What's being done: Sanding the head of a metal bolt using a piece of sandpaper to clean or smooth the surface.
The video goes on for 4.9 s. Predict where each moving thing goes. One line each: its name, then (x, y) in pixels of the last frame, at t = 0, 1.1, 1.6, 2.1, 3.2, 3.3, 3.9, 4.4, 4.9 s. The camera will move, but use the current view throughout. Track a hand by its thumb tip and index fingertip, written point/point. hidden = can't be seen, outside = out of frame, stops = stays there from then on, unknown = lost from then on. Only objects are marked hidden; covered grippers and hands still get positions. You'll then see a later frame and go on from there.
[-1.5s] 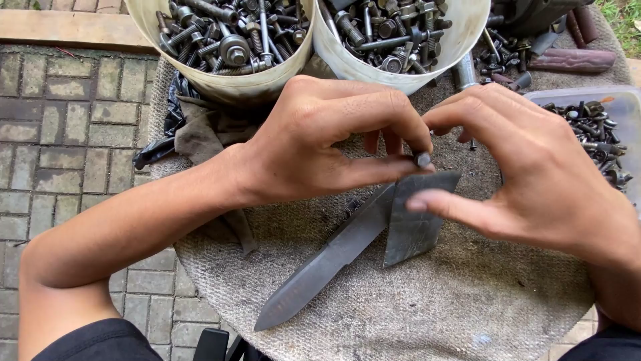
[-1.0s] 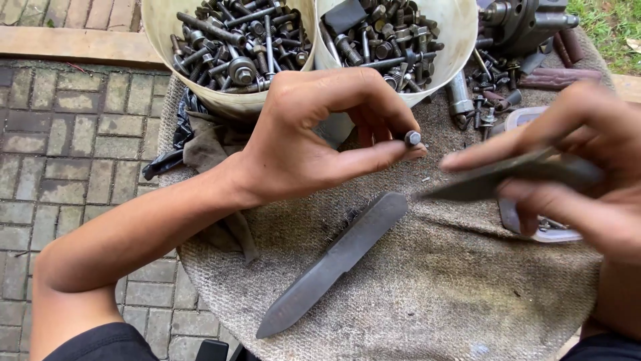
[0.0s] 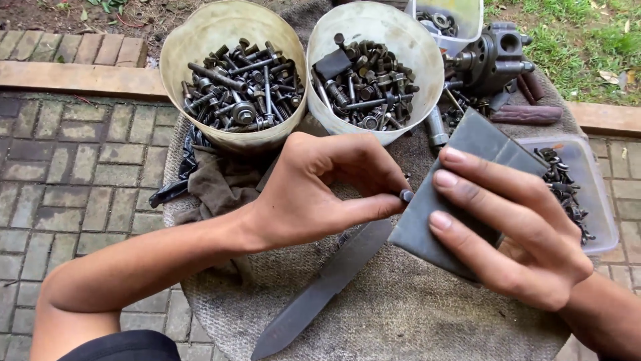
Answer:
small metal bolt: (407, 196) (403, 204) (403, 210) stops
folded gray sandpaper: (471, 196) (468, 201) (453, 219) (468, 207) (478, 201) (459, 224) (457, 222) (480, 202) (467, 214)
right hand: (441, 231)/(438, 216) (439, 244)/(421, 216) (443, 263)/(408, 240) (450, 247)/(420, 219) (455, 237)/(426, 217) (451, 270)/(409, 246) (450, 269)/(407, 244) (470, 257)/(427, 219) (452, 264)/(410, 222)

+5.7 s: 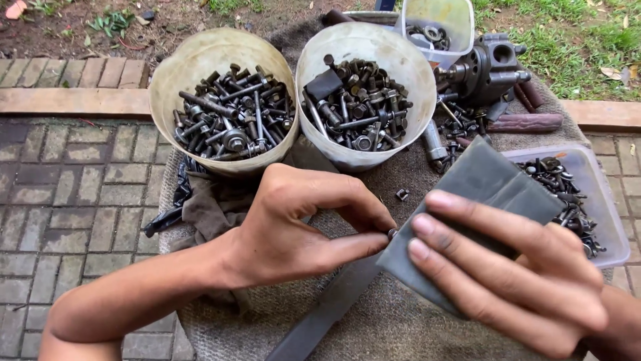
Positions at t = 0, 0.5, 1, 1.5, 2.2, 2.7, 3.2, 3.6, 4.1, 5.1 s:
small metal bolt: (392, 234) (391, 234) (390, 234) (392, 235) (393, 236) (393, 242) (394, 237) (391, 213) (399, 205) (399, 212)
folded gray sandpaper: (469, 225) (447, 238) (457, 239) (467, 232) (461, 233) (447, 254) (494, 206) (491, 203) (487, 197) (466, 236)
left hand: (393, 235)/(391, 227) (394, 239)/(387, 228) (392, 237)/(382, 226) (392, 235)/(386, 226) (394, 239)/(389, 228) (396, 244)/(393, 232) (399, 242)/(395, 227) (395, 221)/(392, 201) (396, 212)/(400, 195) (398, 214)/(397, 210)
right hand: (448, 268)/(414, 244) (439, 294)/(400, 263) (447, 294)/(409, 262) (450, 270)/(417, 252) (438, 274)/(409, 255) (438, 295)/(399, 280) (467, 265)/(445, 216) (482, 226)/(470, 190) (436, 250)/(433, 217) (431, 252)/(431, 228)

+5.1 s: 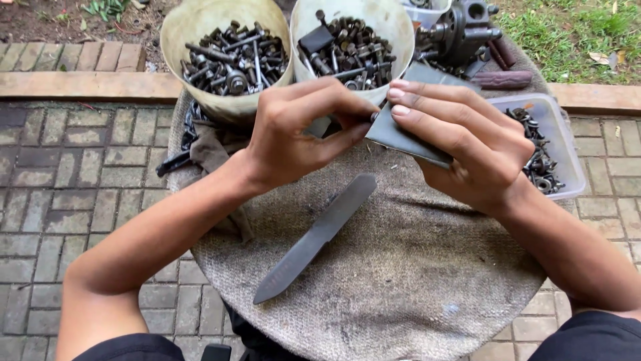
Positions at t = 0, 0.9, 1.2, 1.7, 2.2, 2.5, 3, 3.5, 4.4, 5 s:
small metal bolt: (374, 116) hidden hidden hidden (386, 125) (377, 124) (373, 149) (377, 139) (363, 193) hidden
folded gray sandpaper: (421, 115) (408, 134) (413, 143) (420, 130) (399, 124) (370, 157) (346, 184) (341, 190) (343, 202) (339, 200)
left hand: (374, 121)/(372, 112) (381, 140)/(368, 132) (382, 144)/(372, 132) (380, 134)/(379, 122) (381, 136)/(376, 122) (374, 135)/(374, 135) (363, 156)/(354, 164) (363, 182)/(342, 172) (359, 184)/(353, 168) (350, 180)/(330, 176)
right hand: (396, 139)/(396, 114) (387, 147)/(388, 124) (389, 152)/(390, 128) (402, 133)/(400, 112) (404, 112)/(424, 45) (383, 151)/(383, 111) (376, 177)/(378, 145) (380, 139)/(385, 136) (358, 199)/(356, 184) (343, 213)/(348, 201)

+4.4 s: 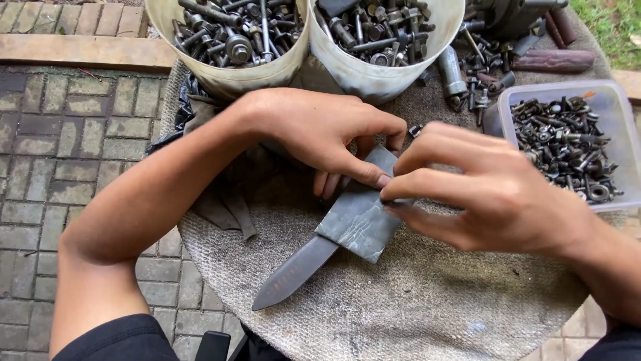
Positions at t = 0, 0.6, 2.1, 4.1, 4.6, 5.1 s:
small metal bolt: (394, 202) hidden (391, 161) (392, 172) (393, 169) (393, 176)
left hand: (386, 187)/(378, 166) (374, 180)/(350, 173) (373, 170)/(343, 171) unknown
right hand: (386, 209)/(385, 191) (366, 223)/(373, 208) (383, 167)/(389, 154) (382, 183)/(385, 169) (384, 182)/(386, 166) (386, 187)/(388, 172)

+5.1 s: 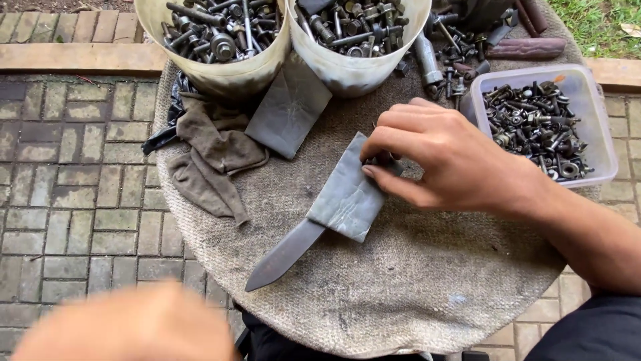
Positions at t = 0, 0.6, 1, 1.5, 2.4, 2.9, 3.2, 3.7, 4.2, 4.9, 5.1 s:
small metal bolt: (373, 160) (376, 159) (372, 161) (372, 170) (376, 160) (372, 156) (367, 179) (369, 178) (368, 175) (372, 152) (371, 155)
folded gray sandpaper: (350, 188) (369, 191) (367, 186) (365, 188) (361, 187) (362, 186) (360, 185) (360, 189) (362, 186) stops
right hand: (367, 170)/(368, 156) (365, 172)/(371, 155) (358, 173)/(363, 158) (359, 178)/(364, 166) (364, 169)/(366, 159) (361, 166)/(364, 152) (357, 177)/(360, 166) (360, 175)/(362, 165) (359, 176)/(363, 167) (364, 164)/(363, 153) (369, 164)/(359, 150)

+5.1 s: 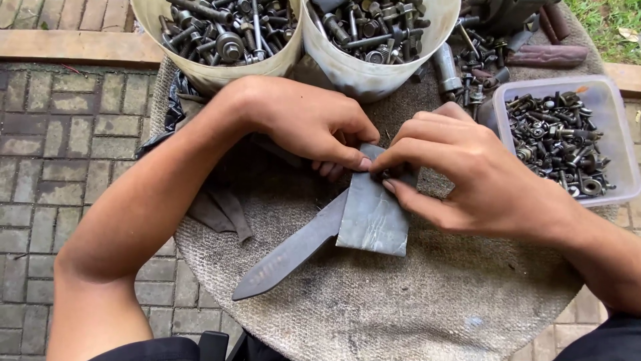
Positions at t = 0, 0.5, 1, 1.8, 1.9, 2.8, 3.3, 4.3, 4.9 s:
small metal bolt: (388, 173) (389, 169) (432, 154) (457, 147) (456, 146) (455, 152) (454, 153) (454, 159) (403, 174)
right hand: (385, 183)/(375, 168) (381, 175)/(390, 163) (443, 141)/(423, 150) (471, 126)/(447, 149) (470, 127)/(447, 149) (469, 130)/(446, 152) (468, 131)/(446, 153) (465, 138)/(445, 158) (404, 167)/(408, 158)

